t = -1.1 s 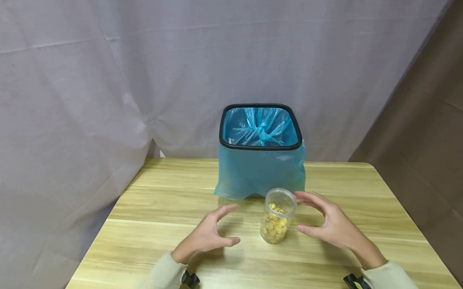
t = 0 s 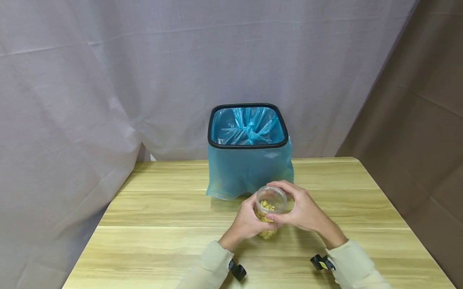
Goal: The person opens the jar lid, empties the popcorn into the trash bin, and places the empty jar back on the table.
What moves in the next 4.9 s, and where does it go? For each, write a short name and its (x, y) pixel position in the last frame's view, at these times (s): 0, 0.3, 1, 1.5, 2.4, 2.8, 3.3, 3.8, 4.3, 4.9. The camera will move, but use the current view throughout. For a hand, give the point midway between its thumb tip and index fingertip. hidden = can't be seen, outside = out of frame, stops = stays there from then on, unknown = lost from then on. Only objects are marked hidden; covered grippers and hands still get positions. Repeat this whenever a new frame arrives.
clear plastic jar: (269, 216) (267, 215) (238, 212) (221, 216) (217, 216) (215, 216) (216, 217) (216, 221) (215, 228) (215, 227)
clear round jar lid: (271, 199) (270, 198) (253, 207) (246, 211) (245, 214) (244, 213) (245, 216) (246, 220) (247, 224) (243, 223)
yellow popcorn: (267, 218) (264, 218) (235, 215) (210, 217) (200, 217) (198, 217) (198, 219) (204, 223) (210, 230) (210, 230)
left hand: (285, 206) (283, 206) (254, 211) (242, 212) (238, 211) (237, 211) (238, 212) (240, 219) (241, 227) (240, 228)
right hand: (275, 199) (273, 200) (265, 203) (255, 208) (249, 212) (247, 213) (249, 217) (249, 221) (251, 226) (252, 221)

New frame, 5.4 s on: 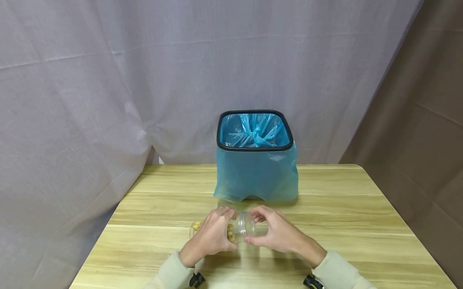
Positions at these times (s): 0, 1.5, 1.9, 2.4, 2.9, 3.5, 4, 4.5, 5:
clear plastic jar: (221, 228) (224, 231) (224, 233) (225, 233) (225, 233) (224, 231) (213, 227) (196, 223) (182, 222)
clear round jar lid: (248, 226) (251, 229) (257, 231) (253, 231) (254, 231) (261, 230) (282, 229) (292, 235) (292, 241)
yellow popcorn: (216, 230) (217, 234) (218, 235) (218, 234) (218, 234) (218, 233) (206, 229) (194, 228) (182, 229)
left hand: (245, 230) (249, 234) (249, 235) (250, 235) (250, 235) (248, 233) (233, 226) (209, 224) (197, 222)
right hand: (254, 225) (257, 226) (259, 231) (259, 224) (259, 229) (261, 229) (279, 227) (293, 229) (294, 240)

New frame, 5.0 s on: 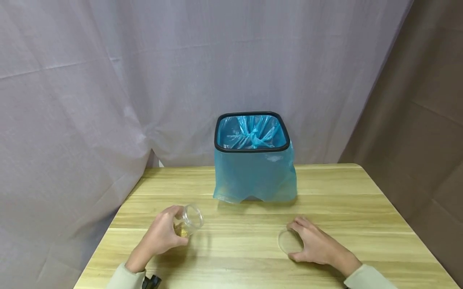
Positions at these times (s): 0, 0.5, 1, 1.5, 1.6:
clear plastic jar: (182, 224) (173, 210) (170, 156) (185, 136) (187, 133)
yellow popcorn: (182, 230) (172, 217) (168, 162) (173, 137) (175, 134)
left hand: (196, 223) (185, 210) (183, 159) (206, 137) (209, 135)
right hand: (294, 240) (299, 210) (300, 144) (283, 132) (283, 134)

